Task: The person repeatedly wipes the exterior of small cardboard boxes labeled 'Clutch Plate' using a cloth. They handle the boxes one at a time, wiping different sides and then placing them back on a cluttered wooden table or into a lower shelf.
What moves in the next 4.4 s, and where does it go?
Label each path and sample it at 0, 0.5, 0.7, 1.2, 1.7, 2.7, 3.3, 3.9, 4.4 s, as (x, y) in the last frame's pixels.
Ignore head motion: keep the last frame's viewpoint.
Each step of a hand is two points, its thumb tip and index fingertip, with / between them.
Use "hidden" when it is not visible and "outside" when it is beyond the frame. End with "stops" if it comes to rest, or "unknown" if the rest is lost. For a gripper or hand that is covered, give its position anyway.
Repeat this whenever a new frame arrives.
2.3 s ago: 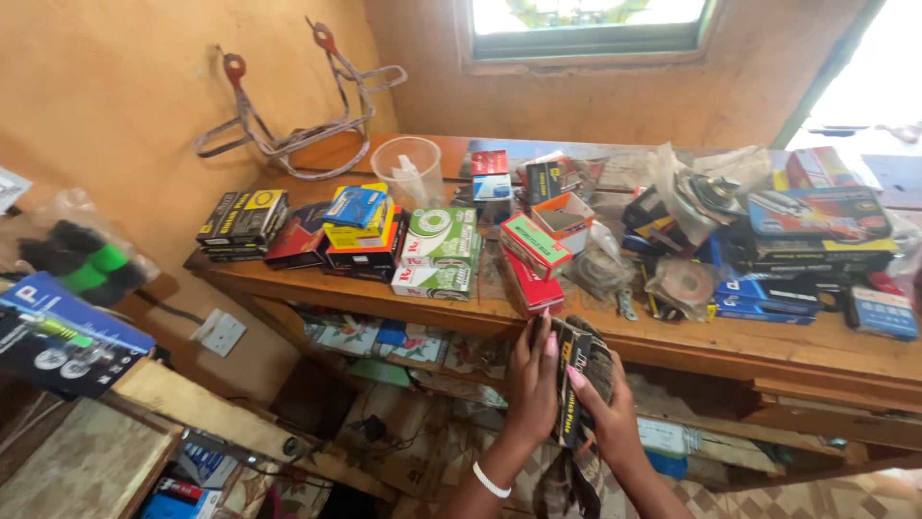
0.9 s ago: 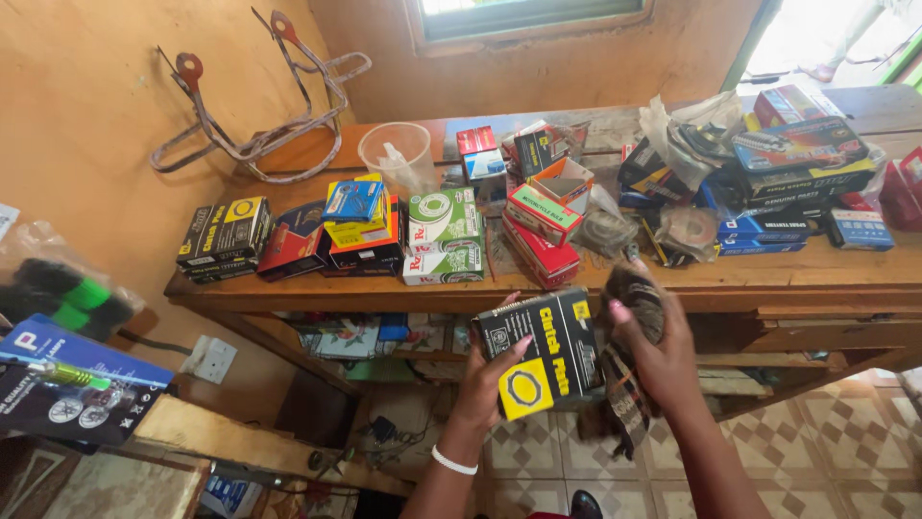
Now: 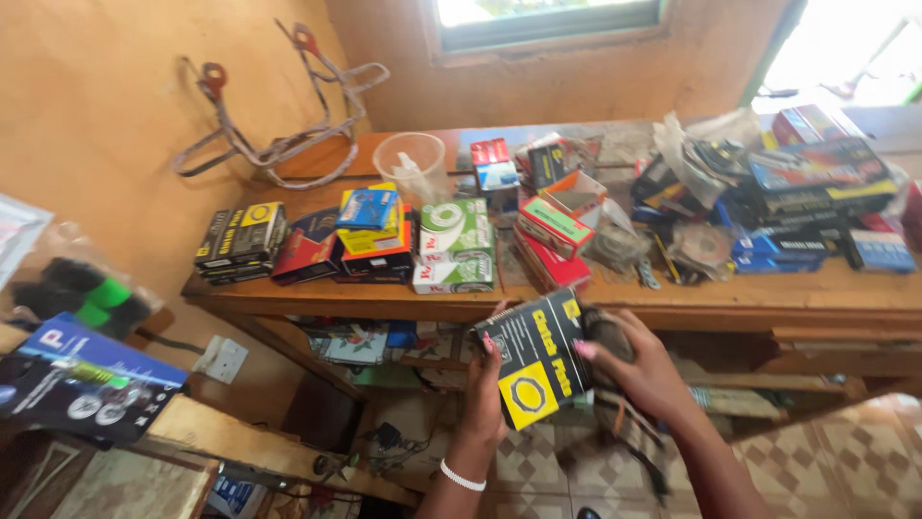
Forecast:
black and yellow Clutch Plate box: (536, 359) (516, 374) (507, 369) (495, 372) (462, 392) (365, 487) outside hidden hidden
brown plaid cloth: (612, 389) (596, 410) (591, 423) (527, 386) (507, 325) (479, 204) stops
left hand: (488, 340)/(504, 305) (459, 358)/(512, 339) (459, 351)/(512, 320) (470, 360)/(493, 345) (439, 372)/(465, 339) outside/(288, 430) outside unknown
right hand: (587, 345)/(594, 322) (555, 370)/(561, 320) (544, 374)/(550, 306) (499, 347)/(492, 315) (466, 293)/(458, 268) (413, 446)/(411, 407) outside unknown

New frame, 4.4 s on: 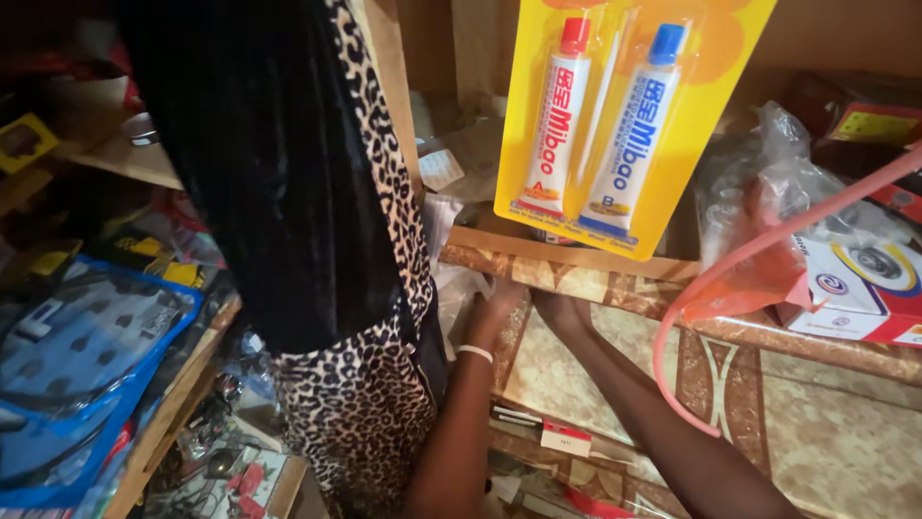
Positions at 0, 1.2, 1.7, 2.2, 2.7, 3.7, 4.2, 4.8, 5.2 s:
left hand: (519, 271)/(515, 257) (471, 254)/(467, 234) (629, 306)/(630, 277) outside unknown
right hand: (529, 268)/(538, 254) (565, 230)/(550, 215) (688, 315)/(687, 305) outside unknown

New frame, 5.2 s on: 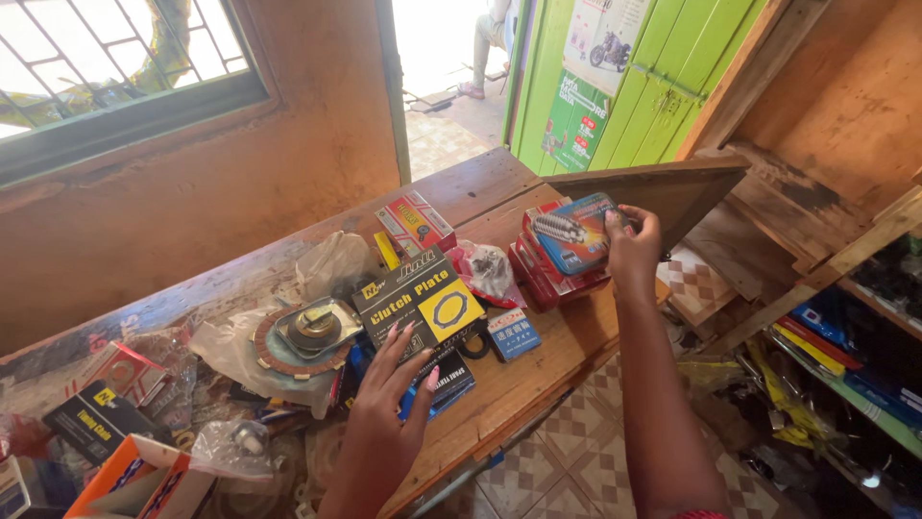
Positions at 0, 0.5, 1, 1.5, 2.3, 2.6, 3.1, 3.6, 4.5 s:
black and yellow Clutch Plate box: (419, 306) (419, 306) (419, 306) (440, 295) outside outside outside outside outside
left hand: (432, 382)/(426, 354) (425, 387)/(421, 358) (414, 380)/(367, 345) (429, 394)/(366, 346) outside outside outside outside outside
right hand: (611, 216)/(622, 210) (575, 234)/(626, 189) (498, 296)/(500, 266) (480, 315)/(483, 281) outside outside outside outside unknown

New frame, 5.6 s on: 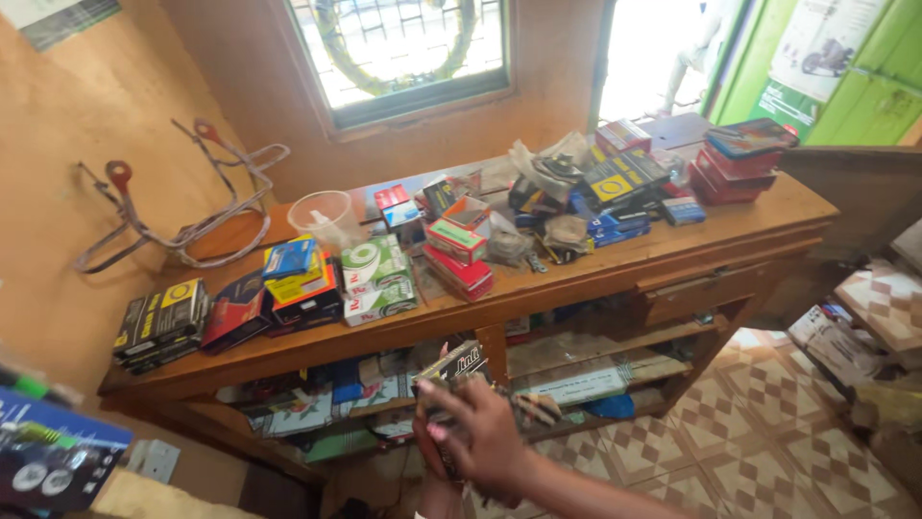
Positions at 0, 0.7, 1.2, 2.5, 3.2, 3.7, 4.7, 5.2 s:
brown plaid cloth: (490, 396) (553, 399) (586, 398) (502, 433) (525, 434) (522, 419) (547, 427) (548, 423)
black and yellow Clutch Plate box: (454, 392) (495, 384) (478, 408) (450, 423) (460, 394) (462, 393) (481, 348) (444, 385)
left hand: (429, 409)/(454, 379) (460, 406)/(482, 374) (412, 400)/(460, 350) (415, 395)/(419, 366) (426, 389)/(431, 372) (435, 383)/(438, 368) (444, 364)/(443, 342) (372, 383)/(430, 332)
right hand: (442, 429)/(430, 387) (473, 420)/(466, 370) (539, 359)/(532, 342) (456, 477)/(455, 411) (505, 427)/(488, 395) (492, 417)/(473, 395) (535, 361)/(530, 329) (526, 377)/(518, 359)

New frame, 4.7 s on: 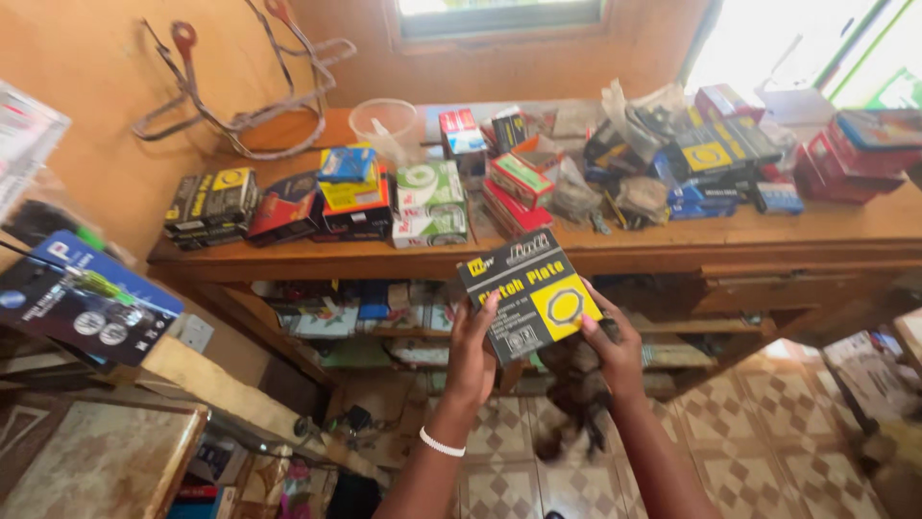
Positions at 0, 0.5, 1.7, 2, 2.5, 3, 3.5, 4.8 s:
brown plaid cloth: (579, 386) (576, 383) (497, 322) (541, 323) (495, 343) (558, 334) (453, 197) (426, 197)
black and yellow Clutch Plate box: (529, 294) (488, 320) (514, 304) (483, 364) (493, 329) (444, 351) (392, 368) (447, 336)
left hand: (489, 301)/(490, 279) (416, 302)/(484, 265) (472, 337)/(481, 291) (452, 331)/(500, 313) (431, 336)/(479, 308) (368, 327)/(436, 285) (315, 351)/(380, 301) (376, 315)/(440, 303)
right hand: (582, 320)/(583, 287) (565, 333)/(559, 314) (455, 368)/(456, 339) (500, 329)/(499, 302) (472, 348)/(470, 325) (556, 286)/(556, 272) (474, 141)/(451, 144) (443, 396)/(453, 279)

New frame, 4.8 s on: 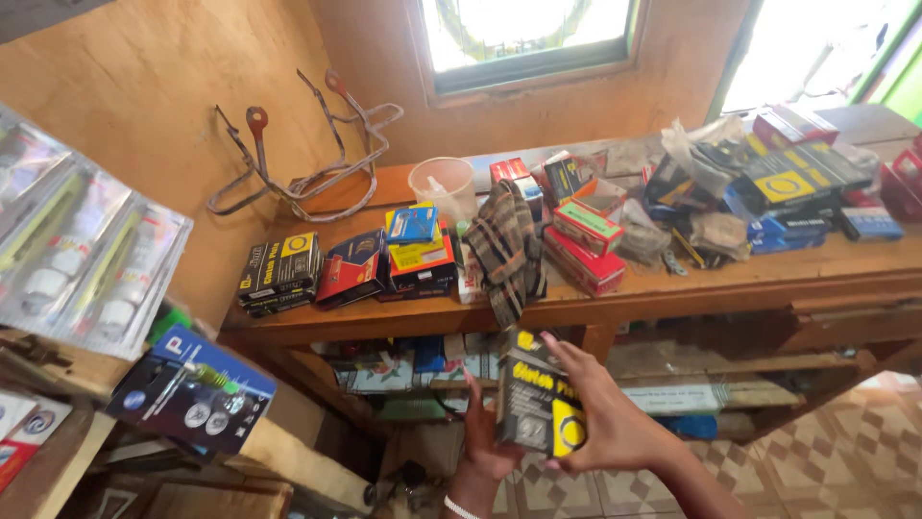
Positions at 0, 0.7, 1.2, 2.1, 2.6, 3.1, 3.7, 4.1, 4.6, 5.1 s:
brown plaid cloth: (507, 248) (507, 248) (502, 238) (514, 393) (534, 262) (520, 244) (520, 244) (520, 244) (514, 243) (483, 371)
black and yellow Clutch Plate box: (543, 395) (494, 366) (469, 379) (512, 453) (454, 416) (450, 374) (532, 386) (504, 405) (480, 400) (497, 412)
left hand: (464, 374)/(526, 355) (509, 400)/(488, 349) (467, 391)/(461, 349) (531, 474)/(520, 382) (403, 424)/(432, 402) (386, 385)/(432, 338) (513, 442)/(509, 328) (474, 421)/(501, 399) (436, 414)/(465, 378) (501, 408)/(483, 376)
right hand: (552, 465)/(548, 335) (509, 420)/(496, 306) (480, 236)/(510, 178) (512, 412)/(508, 391) (528, 226)/(540, 204) (492, 396)/(474, 323) (565, 376)/(532, 360) (514, 335)/(501, 312) (517, 240)/(510, 209) (451, 435)/(440, 387)

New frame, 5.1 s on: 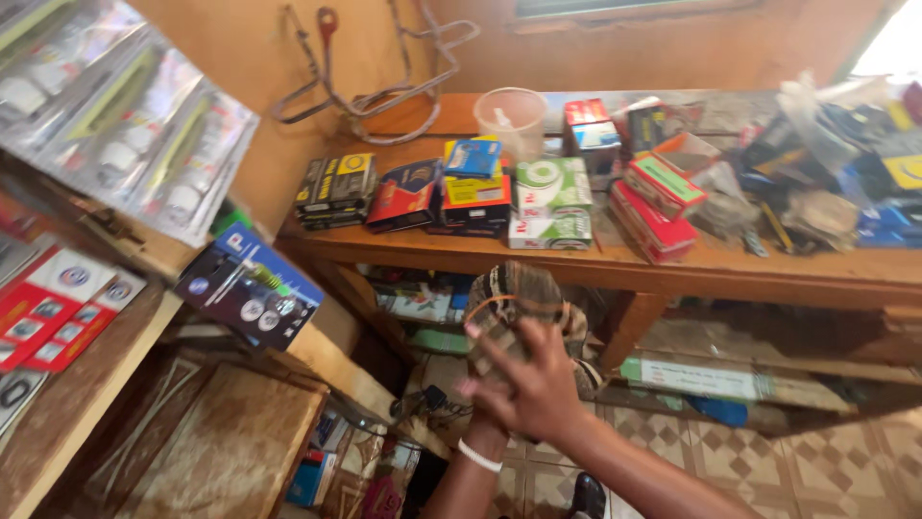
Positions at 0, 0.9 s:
brown plaid cloth: (526, 320) (660, 301)
black and yellow Clutch Plate box: (531, 362) (564, 392)
left hand: (534, 359)/(521, 326) (506, 371)/(555, 348)
right hand: (484, 376)/(481, 328) (627, 322)/(639, 289)

